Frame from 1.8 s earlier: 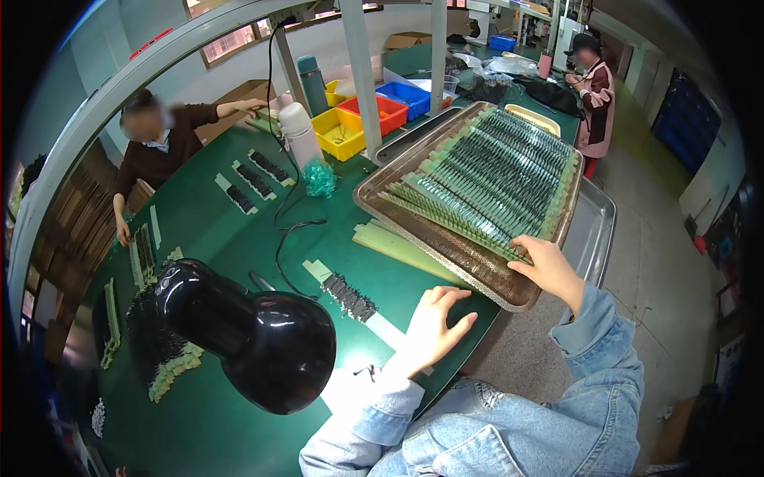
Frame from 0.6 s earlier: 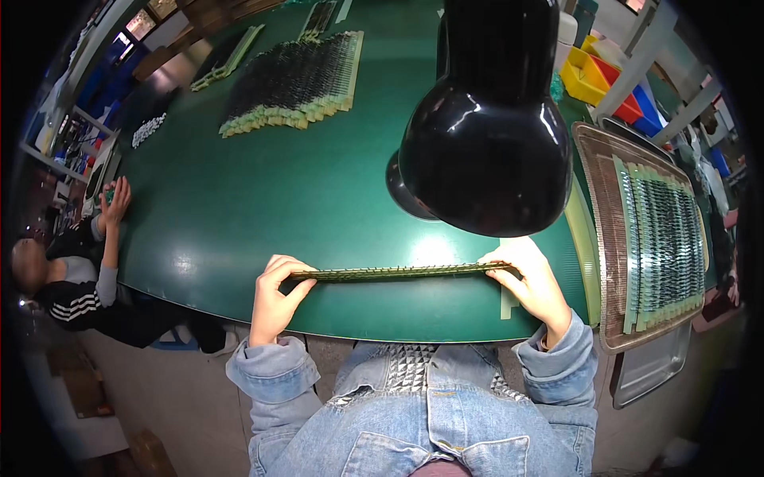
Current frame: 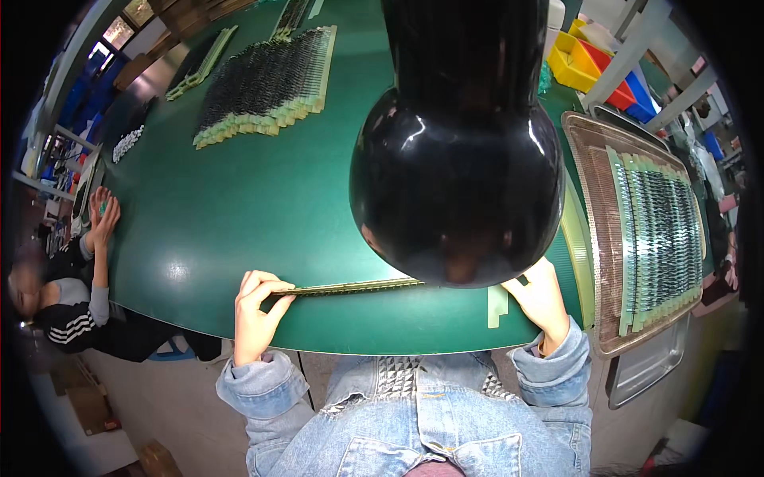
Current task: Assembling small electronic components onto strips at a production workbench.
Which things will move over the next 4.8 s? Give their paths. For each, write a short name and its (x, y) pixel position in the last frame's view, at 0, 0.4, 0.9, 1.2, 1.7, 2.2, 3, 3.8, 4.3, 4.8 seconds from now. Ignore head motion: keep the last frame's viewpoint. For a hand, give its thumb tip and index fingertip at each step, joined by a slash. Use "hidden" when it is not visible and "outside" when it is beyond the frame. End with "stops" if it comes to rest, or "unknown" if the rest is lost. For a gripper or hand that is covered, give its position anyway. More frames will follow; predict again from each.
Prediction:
bunch of green strips with black components: (388, 284) (391, 279) (389, 288) (387, 290) (341, 277) (377, 270) (375, 273) (388, 273) (398, 281) (385, 276)
left hand: (286, 298)/(286, 288) (283, 296)/(279, 278) (292, 307)/(289, 272) (276, 301)/(279, 287) (257, 277)/(269, 271) (276, 274)/(287, 273) (275, 272)/(284, 272) (282, 278)/(286, 274) (305, 300)/(306, 286) (293, 291)/(302, 283)
right hand: (495, 277)/(494, 264) (501, 276)/(501, 258) (500, 281)/(508, 254) (506, 276)/(505, 267) (511, 258)/(496, 257) (512, 256)/(500, 247) (507, 262)/(498, 245) (509, 267)/(499, 257) (508, 276)/(506, 263) (524, 254)/(513, 247)

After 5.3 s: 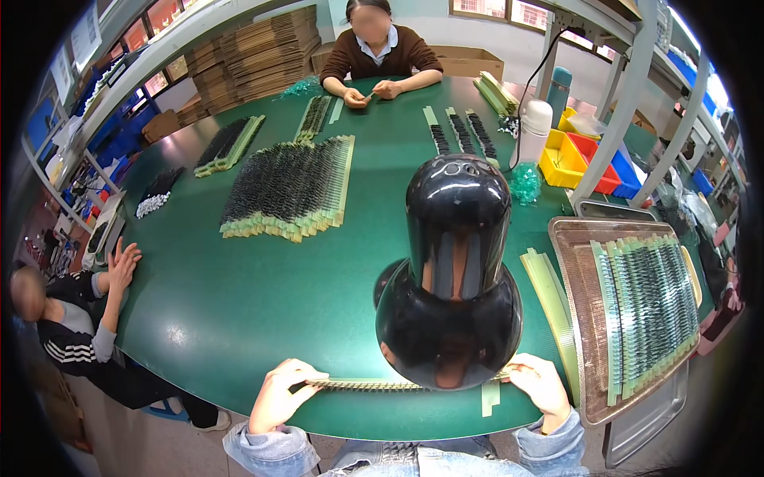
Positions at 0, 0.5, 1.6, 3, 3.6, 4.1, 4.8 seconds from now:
bunch of green strips with black components: (400, 385) (365, 376) (346, 372) (375, 368) (347, 355) (355, 367) (403, 386)
left hand: (317, 388)/(324, 376) (317, 386)/(322, 373) (269, 370)/(277, 352) (336, 370)/(324, 329) (289, 357)/(288, 330) (268, 359)/(282, 351) (328, 402)/(332, 394)
right hand: (509, 376)/(504, 364) (503, 369)/(503, 358) (523, 356)/(513, 338) (576, 337)/(566, 320) (553, 335)/(535, 325) (532, 345)/(507, 341) (527, 343)/(521, 340)

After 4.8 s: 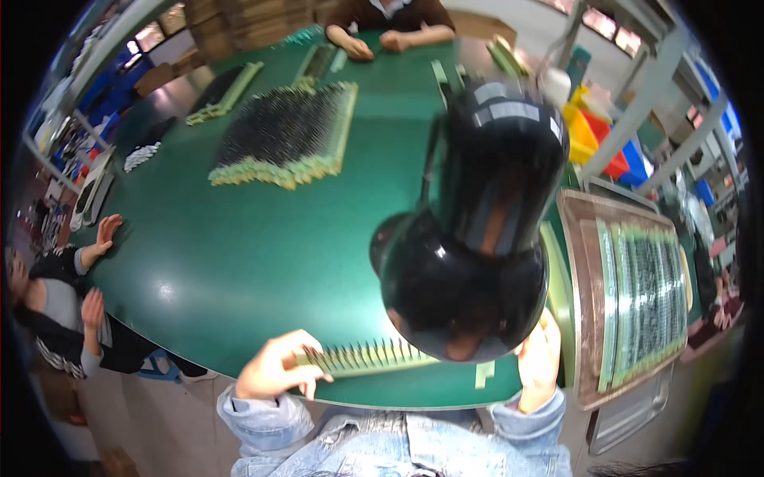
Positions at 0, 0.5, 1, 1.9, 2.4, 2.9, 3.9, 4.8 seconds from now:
bunch of green strips with black components: (403, 355) (296, 301) (202, 269) (198, 277) stops
bunch of green strips with black components: hidden hidden hidden (615, 306) (615, 306) (618, 294) (398, 361) (402, 357)
left hand: (318, 366)/(323, 358) (223, 362)/(227, 361) (187, 323)/(187, 329) (318, 332)/(315, 319) (311, 333)/(310, 322) (311, 332)/(310, 321) (308, 356)/(306, 332) (310, 357)/(313, 346)
right hand: (530, 319)/(523, 315) (518, 325)/(507, 320) (509, 328)/(498, 323) (625, 380)/(646, 362) (606, 374)/(634, 363) (612, 365)/(624, 357) (501, 381)/(495, 371) (489, 358)/(494, 348)

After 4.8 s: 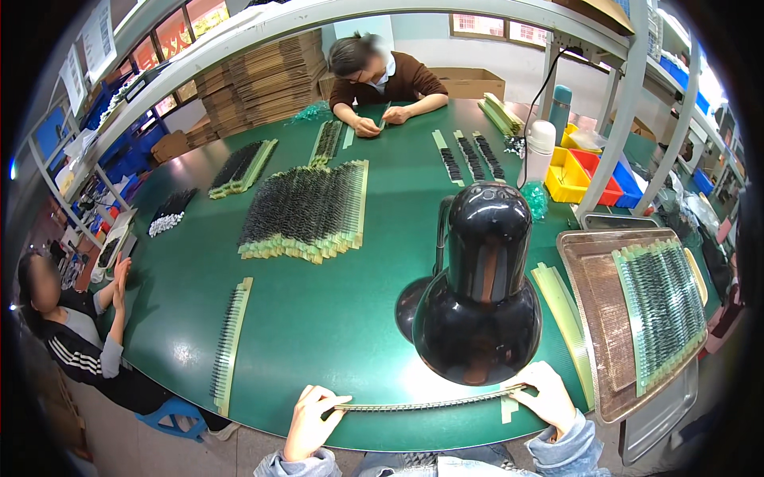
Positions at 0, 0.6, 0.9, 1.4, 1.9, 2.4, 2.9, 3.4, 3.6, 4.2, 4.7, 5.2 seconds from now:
bunch of green strips with black components: (430, 404) (419, 382) (424, 386) (402, 379) (388, 381) (406, 377) (426, 374) (423, 370) (404, 367) (418, 374) (297, 355) (225, 336)
left hand: (343, 412)/(346, 402) (335, 391)/(341, 392) (344, 390)/(352, 391) (318, 380)/(327, 380) (306, 381)/(317, 382) (335, 387)/(338, 381) (362, 375)/(367, 371) (367, 378)/(356, 345) (349, 376)/(336, 342) (372, 411)/(369, 379) (265, 428)/(269, 421) (222, 383)/(219, 381)
right hand: (511, 395)/(515, 385) (526, 364)/(520, 359) (535, 355)/(526, 352) (531, 353)/(519, 339) (538, 365)/(520, 348) (553, 343)/(537, 332) (551, 345)/(563, 319) (586, 330)/(576, 312) (572, 337)/(558, 322) (543, 337)/(530, 341) (540, 349)/(531, 334) (534, 347)/(528, 343)

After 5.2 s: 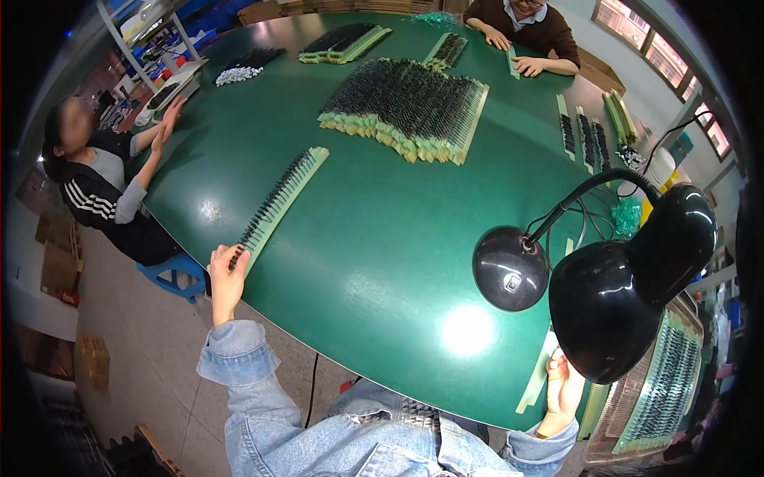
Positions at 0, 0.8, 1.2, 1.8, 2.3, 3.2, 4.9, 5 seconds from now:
bunch of green strips with black components: hidden (653, 382) (653, 382) (656, 379) (545, 407) (468, 344) (479, 339) (484, 341)
left hand: (248, 254)/(245, 251) (417, 344)/(430, 330) (413, 338)/(424, 326) (414, 343)/(428, 331) (442, 370)/(456, 323) (386, 313)/(391, 299) (401, 320)/(404, 307) (413, 325)/(416, 313)
right hand: (573, 355)/(570, 347) (604, 442)/(620, 429) (614, 442)/(632, 443) (629, 437)/(630, 436) (595, 462)/(583, 457) (546, 382)/(553, 368) (584, 360)/(596, 341) (591, 361)/(602, 341)

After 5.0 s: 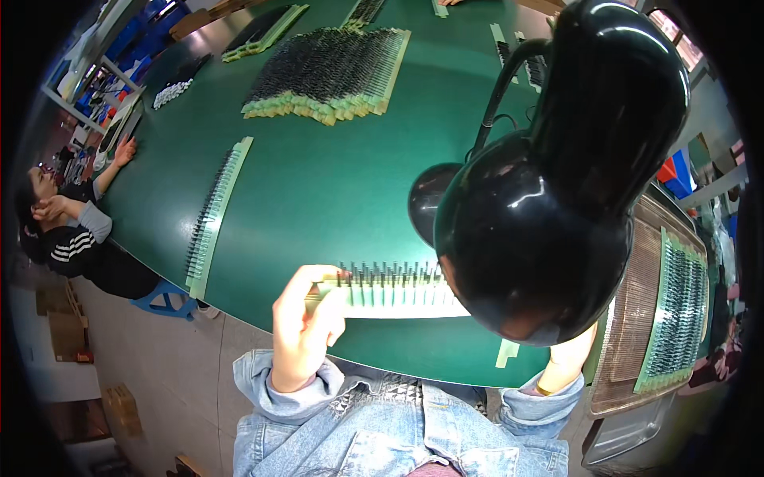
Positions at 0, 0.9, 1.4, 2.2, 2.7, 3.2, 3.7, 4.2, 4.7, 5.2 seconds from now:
bunch of green strips with black components: (427, 292) (424, 279) (353, 263) (347, 277) (361, 282) (442, 312) (223, 212) (222, 197) stops
left hand: (334, 289)/(336, 276) (356, 265)/(350, 217) (324, 248)/(327, 211) (310, 266)/(319, 260) (318, 266)/(327, 255) (357, 329)/(363, 316) (212, 276)/(214, 281) (207, 261)/(185, 255) (332, 280)/(335, 266) unknown
right hand: (574, 295)/(583, 270) (610, 299)/(609, 274) (603, 295)/(593, 269) (586, 292)/(561, 280) (582, 294)/(558, 278) (574, 299)/(567, 288) (577, 288)/(563, 277) (557, 292)/(546, 278) (650, 388)/(664, 373) (637, 375)/(657, 375)

